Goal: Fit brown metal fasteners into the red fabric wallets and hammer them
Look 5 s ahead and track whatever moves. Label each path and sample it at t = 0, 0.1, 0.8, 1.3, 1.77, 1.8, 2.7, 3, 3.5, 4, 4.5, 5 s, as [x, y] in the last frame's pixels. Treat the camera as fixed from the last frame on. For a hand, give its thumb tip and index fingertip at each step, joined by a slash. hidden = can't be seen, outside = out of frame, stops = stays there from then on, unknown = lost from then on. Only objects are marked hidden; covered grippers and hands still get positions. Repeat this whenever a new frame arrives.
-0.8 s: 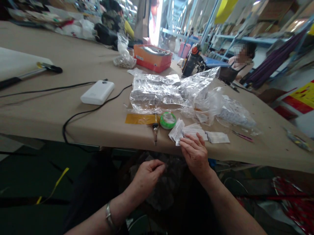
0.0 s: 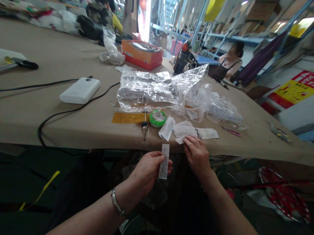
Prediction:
white printed label: [182, 139] [184, 141] [167, 164] [163, 167] [161, 179] [160, 181] hidden hidden hidden hidden hidden hidden
white printed label: hidden hidden hidden [207, 138] [166, 160] [165, 162] [161, 169] [162, 178] [161, 187] [158, 185] [156, 185] [155, 184]
left hand: [168, 157]/[168, 157] [168, 157]/[170, 157] [173, 158]/[173, 159] [169, 159]/[170, 160] [169, 159]/[173, 159] [168, 159]/[172, 159] [166, 159]/[169, 162] [170, 167]/[173, 174] [171, 179]/[171, 186] [168, 175]/[169, 182] [167, 174]/[166, 179] [166, 173]/[165, 178]
right hand: [185, 145]/[182, 140] [188, 145]/[184, 142] [173, 171]/[168, 167] [207, 148]/[205, 140] [171, 170]/[165, 169] [169, 171]/[163, 170] [172, 164]/[173, 157] [166, 162]/[168, 165] [170, 182]/[159, 170] [167, 172]/[163, 159] [163, 174]/[159, 162] [162, 173]/[160, 158]

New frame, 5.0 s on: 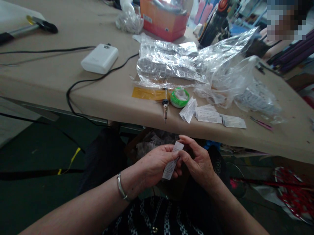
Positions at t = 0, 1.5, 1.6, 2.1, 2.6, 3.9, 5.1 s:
white printed label: [173, 161] [164, 127] [164, 127] [164, 125] [164, 126] hidden hidden
left hand: [185, 152]/[184, 158] [162, 127]/[165, 131] [162, 127]/[165, 131] [162, 125]/[165, 130] [163, 126]/[165, 131] [188, 137]/[189, 137] [197, 140]/[198, 142]
right hand: [180, 152]/[179, 138] [167, 127]/[167, 130] [167, 127]/[167, 129] [168, 126]/[167, 128] [168, 127]/[168, 129] [201, 132]/[205, 118] [189, 155]/[184, 156]

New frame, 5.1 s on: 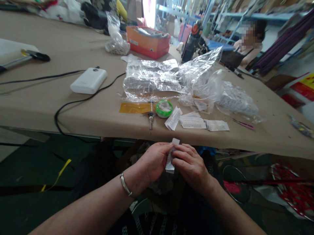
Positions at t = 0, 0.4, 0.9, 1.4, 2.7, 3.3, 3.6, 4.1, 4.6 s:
white printed label: [172, 156] [171, 156] [171, 158] [168, 170] hidden hidden hidden hidden hidden
white printed label: hidden hidden [215, 128] [172, 152] [167, 158] [163, 165] [164, 169] [158, 164] [155, 160]
left hand: [180, 147]/[182, 149] [180, 147]/[181, 148] [176, 149]/[178, 150] [179, 148]/[179, 149] [172, 147]/[176, 150] [175, 156]/[172, 164] [176, 161]/[175, 170] [168, 154]/[168, 160] [163, 150]/[163, 159]
right hand: [176, 163]/[172, 164] [179, 161]/[174, 158] [213, 139]/[212, 131] [176, 165]/[171, 163] [177, 157]/[177, 150] [172, 153]/[171, 148] [169, 162]/[163, 156] [166, 157]/[163, 144] [164, 149]/[164, 150]

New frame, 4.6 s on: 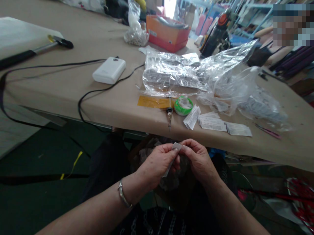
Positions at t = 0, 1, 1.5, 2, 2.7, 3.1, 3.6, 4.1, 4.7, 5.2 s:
white printed label: [172, 158] [169, 134] [169, 132] [169, 134] hidden hidden hidden hidden hidden hidden
white printed label: hidden hidden hidden hidden [194, 128] [187, 149] [187, 156] [192, 173] hidden hidden
white printed label: hidden hidden hidden hidden hidden hidden [210, 131] [192, 155] [190, 156] [189, 158]
left hand: [182, 149]/[181, 158] [167, 134]/[169, 137] [167, 132]/[169, 137] [167, 134]/[169, 138] [174, 147]/[175, 149] [190, 142]/[191, 143] [192, 147]/[193, 148] [201, 149]/[201, 148] [197, 148]/[198, 149] [193, 150]/[196, 152]
right hand: [182, 148]/[181, 148] [171, 135]/[172, 138] [171, 134]/[172, 136] [172, 137]/[172, 137] [197, 136]/[192, 134] [198, 157]/[193, 150] [213, 138]/[210, 134] [196, 161]/[192, 162] [202, 159]/[198, 152] [234, 143]/[231, 135]

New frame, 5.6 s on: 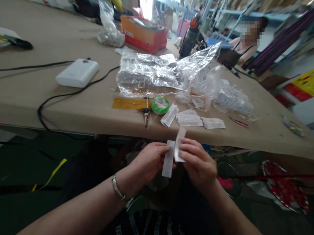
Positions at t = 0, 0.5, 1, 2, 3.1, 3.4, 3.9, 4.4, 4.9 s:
white printed label: [180, 145] [159, 156] [159, 157] [155, 164] [153, 162] [152, 162] [148, 162] [147, 163] [144, 161]
left hand: [174, 150]/[177, 151] [168, 149]/[167, 150] [168, 146]/[169, 148] [167, 154]/[166, 163] [164, 152]/[164, 158] [163, 151]/[162, 160] [160, 152]/[159, 159] [159, 153]/[159, 157] [156, 150]/[153, 161]
right hand: [187, 157]/[182, 153] [164, 168]/[157, 167] [164, 169]/[159, 160] [164, 151]/[164, 149] [164, 149]/[163, 140] [159, 148]/[161, 151] [157, 149]/[155, 141] [154, 150]/[151, 141] [151, 146]/[152, 149]

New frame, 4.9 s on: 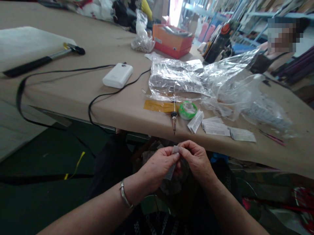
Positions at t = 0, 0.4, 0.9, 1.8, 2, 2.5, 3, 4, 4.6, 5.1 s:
white printed label: [172, 162] [173, 142] [174, 138] [174, 138] [173, 143] hidden hidden hidden hidden hidden
white printed label: hidden hidden hidden hidden hidden [195, 118] [197, 127] [191, 157] hidden hidden
white printed label: hidden hidden hidden hidden hidden hidden hidden [213, 136] [196, 158] [191, 160]
left hand: [185, 154]/[181, 164] [175, 143]/[176, 147] [172, 138]/[174, 142] [172, 137]/[175, 142] [170, 143]/[173, 147] [164, 150]/[168, 152] [178, 158]/[181, 161] [197, 148]/[200, 151] [205, 151]/[206, 152] [198, 152]/[200, 154]
right hand: [179, 149]/[179, 152] [176, 141]/[176, 144] [177, 139]/[176, 142] [177, 139]/[176, 141] [183, 142]/[180, 138] [191, 117]/[191, 110] [198, 139]/[194, 133] [218, 143]/[213, 140] [200, 166]/[193, 166] [239, 149]/[237, 140]

